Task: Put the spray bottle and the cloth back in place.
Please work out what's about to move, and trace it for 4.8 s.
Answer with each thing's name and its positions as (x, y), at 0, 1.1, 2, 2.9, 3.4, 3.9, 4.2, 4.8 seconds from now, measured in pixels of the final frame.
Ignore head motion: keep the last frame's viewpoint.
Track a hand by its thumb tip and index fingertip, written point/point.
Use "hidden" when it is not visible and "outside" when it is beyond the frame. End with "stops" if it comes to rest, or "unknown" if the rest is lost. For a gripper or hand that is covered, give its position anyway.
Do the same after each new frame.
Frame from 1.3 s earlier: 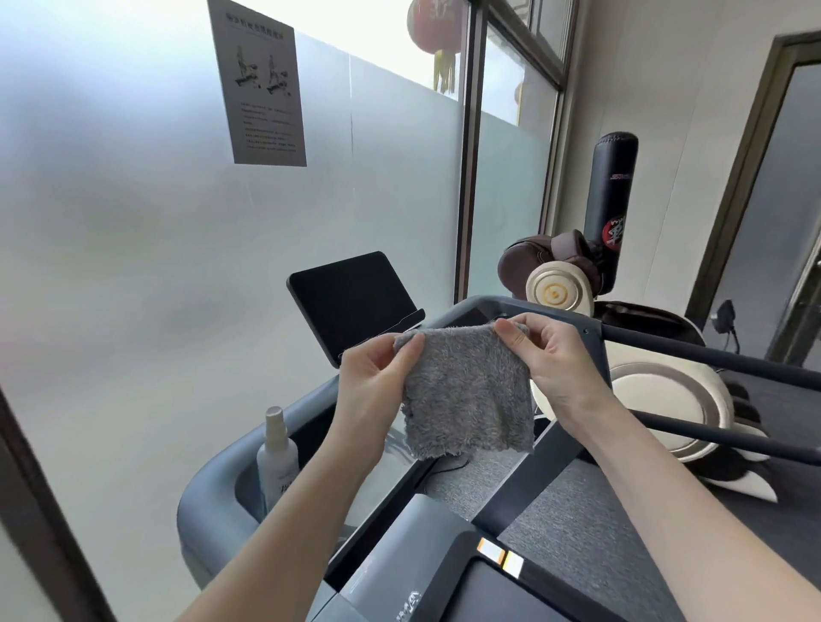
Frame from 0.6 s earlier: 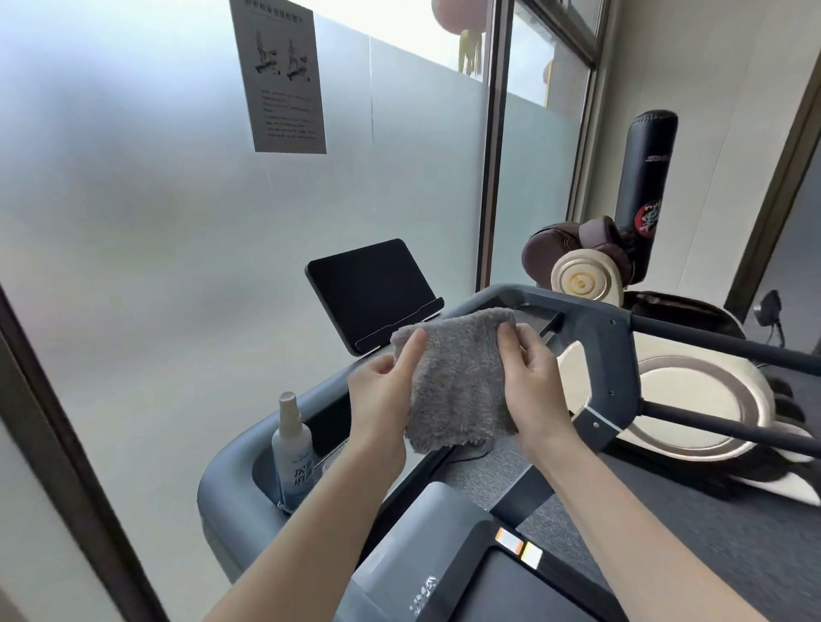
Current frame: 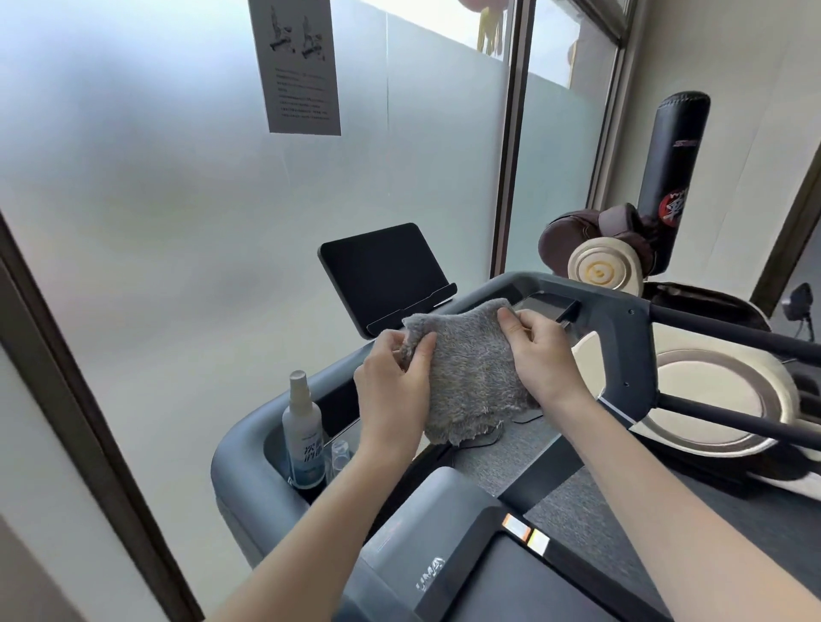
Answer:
gray cloth: (466, 373) (406, 415) (406, 418) (380, 431) stops
clear plastic cap: (339, 458) (339, 458) (339, 458) (339, 458) (325, 404) (309, 338) (296, 362) (294, 381)
left hand: (431, 328)/(425, 347) (389, 430)/(390, 422) (408, 430)/(368, 401) (328, 465)/(324, 419) (294, 446)/(298, 399) (308, 447)/(308, 401) (312, 441)/(303, 397) (311, 439)/(304, 395)
right hand: (499, 306)/(500, 342) (413, 390)/(414, 377) (427, 404)/(409, 384) (375, 433)/(366, 393) (335, 452)/(336, 431) (313, 328)/(318, 323) (295, 359)/(297, 355) (300, 378)/(301, 377)

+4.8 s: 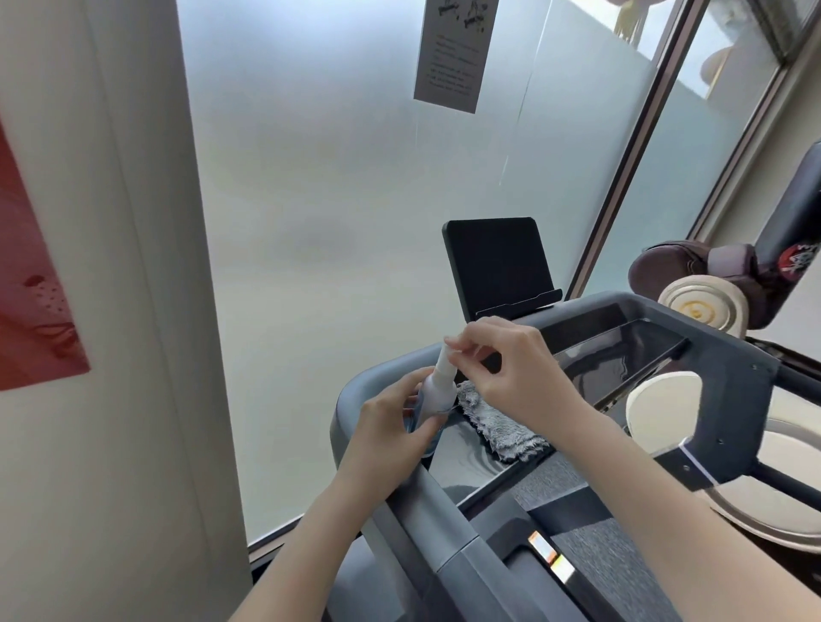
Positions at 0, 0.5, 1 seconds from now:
right hand: (452, 351)/(451, 350) (450, 354)/(453, 357) (448, 362)/(458, 311)

